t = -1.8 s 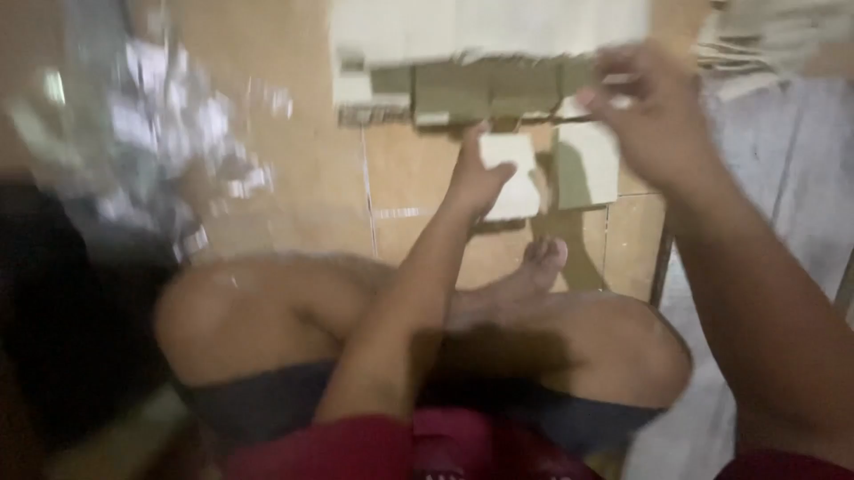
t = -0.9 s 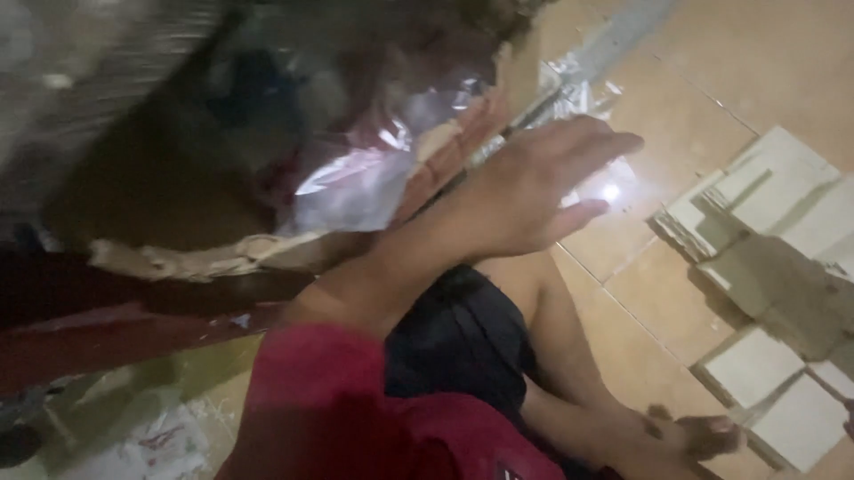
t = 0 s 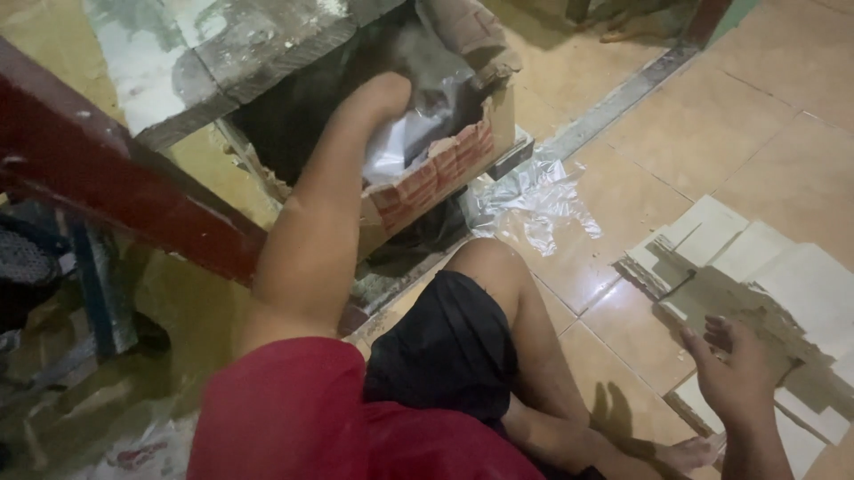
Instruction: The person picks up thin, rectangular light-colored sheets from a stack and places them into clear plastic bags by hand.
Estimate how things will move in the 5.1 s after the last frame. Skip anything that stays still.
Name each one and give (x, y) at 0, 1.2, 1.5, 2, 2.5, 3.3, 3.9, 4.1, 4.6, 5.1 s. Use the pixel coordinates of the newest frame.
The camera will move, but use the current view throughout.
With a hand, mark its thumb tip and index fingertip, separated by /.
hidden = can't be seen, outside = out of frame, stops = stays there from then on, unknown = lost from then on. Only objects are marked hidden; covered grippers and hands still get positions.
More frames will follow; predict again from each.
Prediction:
plastic bag with red print: (411, 127) (448, 131) (650, 176) (651, 158) (648, 183) (647, 195) stops
bundle of clear plastic bags: hidden hidden hidden (388, 212) (388, 212) (385, 168) (382, 132) (489, 131) (575, 252) (552, 282)
left hand: (402, 93)/(407, 115) (507, 70)/(522, 69) (649, 191)/(639, 201) (592, 144)/(599, 137) (386, 115)/(371, 143) (363, 104)/(355, 108) (364, 103)/(364, 113) (447, 110)/(467, 122) (590, 209)/(598, 220) (554, 248)/(567, 234)
right hand: (686, 328)/(706, 322) (565, 251)/(576, 211) (665, 226)/(669, 205) (684, 182)/(679, 189) (569, 235)/(589, 219) (580, 263)/(600, 258) (590, 265)/(606, 259) (594, 255)/(608, 245) (616, 276)/(613, 273) (572, 284)/(583, 286)

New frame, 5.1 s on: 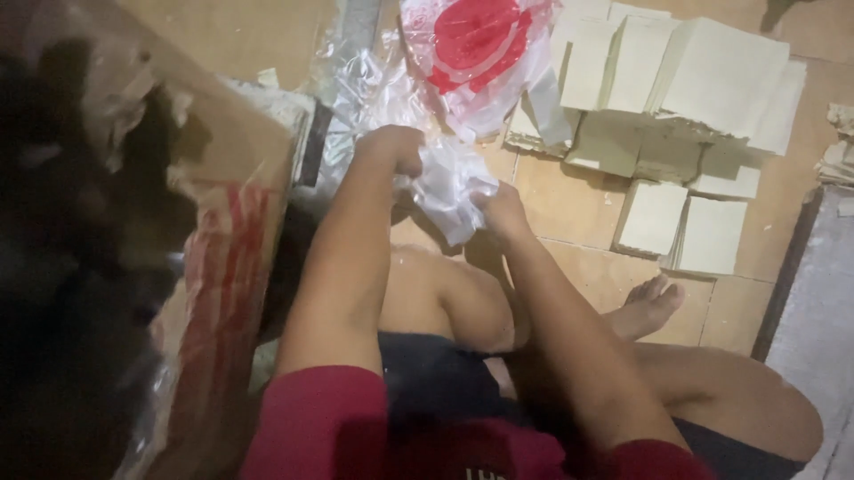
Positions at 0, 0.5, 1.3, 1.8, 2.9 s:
plastic bag with red print: (476, 47) (465, 37) (434, 21) stops
bundle of clear plastic bags: (440, 184) (465, 201) (473, 199) (490, 204) (515, 229)
left hand: (422, 164)/(423, 133) (432, 21)/(416, 27) (535, 237)/(552, 190) (517, 202)/(521, 190) (509, 189)/(506, 188)
right hand: (464, 192)/(473, 183) (517, 191)/(507, 217) (527, 195)/(522, 204) (550, 193)/(535, 220) (558, 220)/(552, 218)

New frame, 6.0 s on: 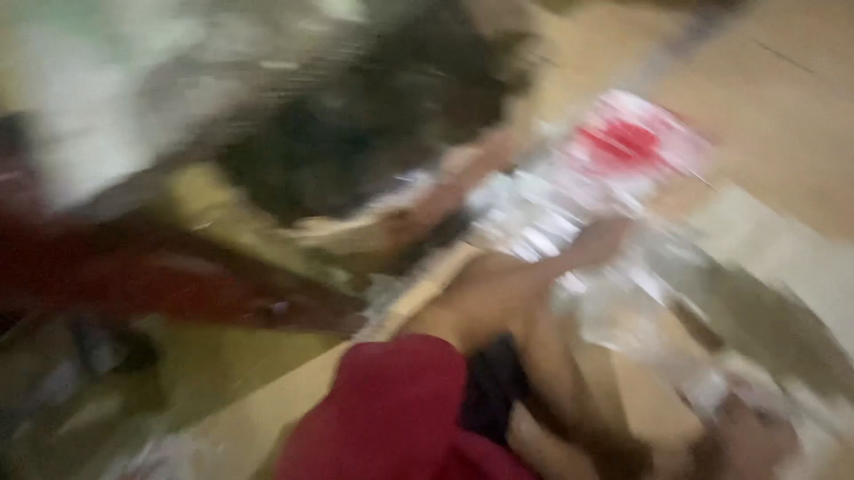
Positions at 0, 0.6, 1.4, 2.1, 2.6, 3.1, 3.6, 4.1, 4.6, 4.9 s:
small stack of pale rectangular sheets: (734, 385) (734, 385) (734, 385) (734, 385) (734, 385) (753, 383) (750, 351) (788, 372) (731, 412) (725, 405)
small clear plastic bag: (707, 387) (724, 364) (708, 294) (756, 371) (660, 407) (718, 432) (685, 423) (678, 409) (728, 414) (704, 409)
left hand: (621, 234)/(633, 218) (687, 360)/(695, 332) (707, 262)/(694, 264) (703, 370)/(708, 362) (686, 358)/(670, 341) (732, 393)/(704, 380) (729, 367)/(715, 321) (756, 393)/(770, 325) (680, 403)/(735, 406) (680, 396)/(728, 402)
right hand: (749, 394)/(750, 382) (708, 352)/(694, 369) (728, 406)/(738, 422) (793, 406)/(772, 396) (692, 418)/(703, 425) (736, 434)/(717, 436) (739, 428)/(719, 434) (751, 383)/(723, 385) (762, 408)/(754, 423) (751, 402)/(731, 420)

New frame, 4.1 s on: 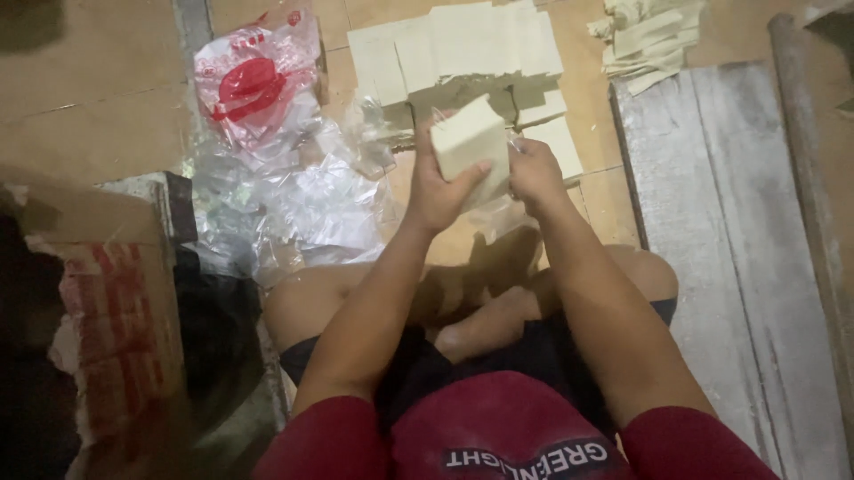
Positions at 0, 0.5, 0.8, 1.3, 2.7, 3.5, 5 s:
small stack of pale rectangular sheets: (471, 149) (500, 194) (494, 196) (471, 204) (466, 169) (445, 188) (443, 209)
small clear plastic bag: (499, 207) (516, 177) (507, 188) (487, 185) (463, 178) (445, 192) (443, 202)
left hand: (492, 166)/(451, 115) (488, 209)/(508, 174) (481, 208)/(504, 176) (476, 198)/(473, 149) (463, 161)/(408, 153) (450, 188)/(427, 172) (422, 178)/(428, 147)
right hand: (506, 143)/(499, 161) (523, 152)/(531, 165) (517, 155)/(525, 175) (516, 197)/(520, 181) (470, 211)/(471, 216) (467, 206)/(461, 210) (469, 196)/(515, 190)

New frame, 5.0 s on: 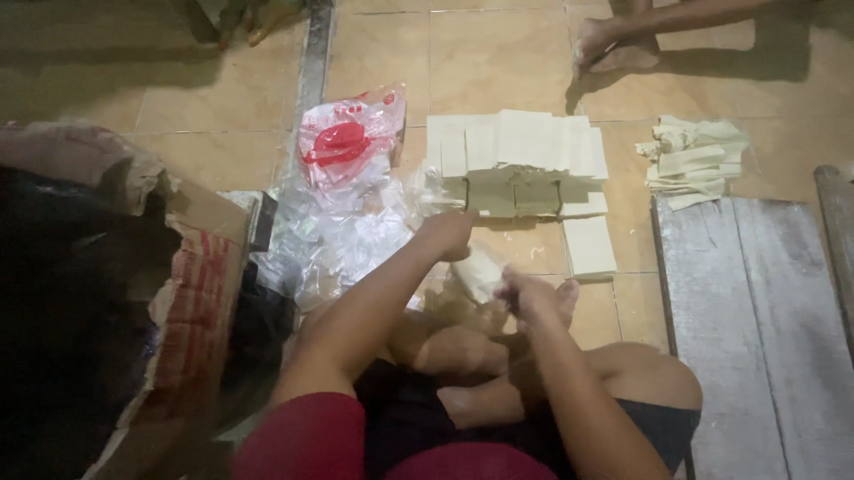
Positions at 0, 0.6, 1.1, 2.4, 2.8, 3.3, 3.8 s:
small stack of pale rectangular sheets: (479, 275) (469, 280) (459, 277) (474, 275) (485, 271) (477, 270) (477, 266)
small clear plastic bag: (479, 272) (471, 272) (462, 270) (477, 270) (487, 268) (478, 267) (478, 263)
left hand: (464, 247)/(475, 222) (473, 228)/(471, 231) (485, 246)/(489, 254) (493, 251)/(488, 259) (472, 267)/(471, 253) (477, 275)/(478, 239) (489, 287)/(479, 243)
right hand: (504, 271)/(548, 275) (476, 261)/(485, 278) (484, 255)/(482, 231) (494, 259)/(494, 254) (528, 251)/(532, 243) (482, 252)/(483, 238) (483, 244)/(490, 252)

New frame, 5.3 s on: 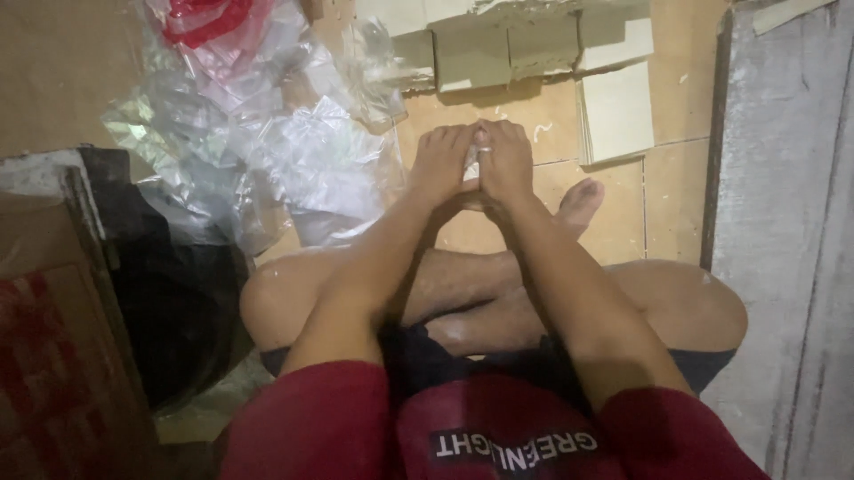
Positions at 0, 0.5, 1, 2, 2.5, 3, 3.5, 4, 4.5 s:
small stack of pale rectangular sheets: (471, 167) (474, 177) (471, 185) (485, 184) (475, 181) (485, 161) (478, 174) (475, 170) (469, 181)
small clear plastic bag: (471, 163) (475, 168) (474, 178) (485, 177) (477, 175) (488, 158) (478, 171) (475, 167) (469, 178)
left hand: (480, 165)/(479, 123) (477, 156)/(473, 142) (440, 164)/(440, 164) (481, 168)/(477, 167) (474, 155)/(459, 142) (488, 168)/(458, 144) (465, 201)/(484, 130) (468, 201)/(486, 127) (474, 199)/(482, 133)
right hand: (482, 131)/(479, 128) (501, 132)/(497, 139) (528, 163)/(535, 159) (483, 162)/(476, 143) (498, 162)/(507, 166) (485, 199)/(492, 177) (473, 208)/(485, 131) (469, 207)/(494, 136) (470, 201)/(481, 140)

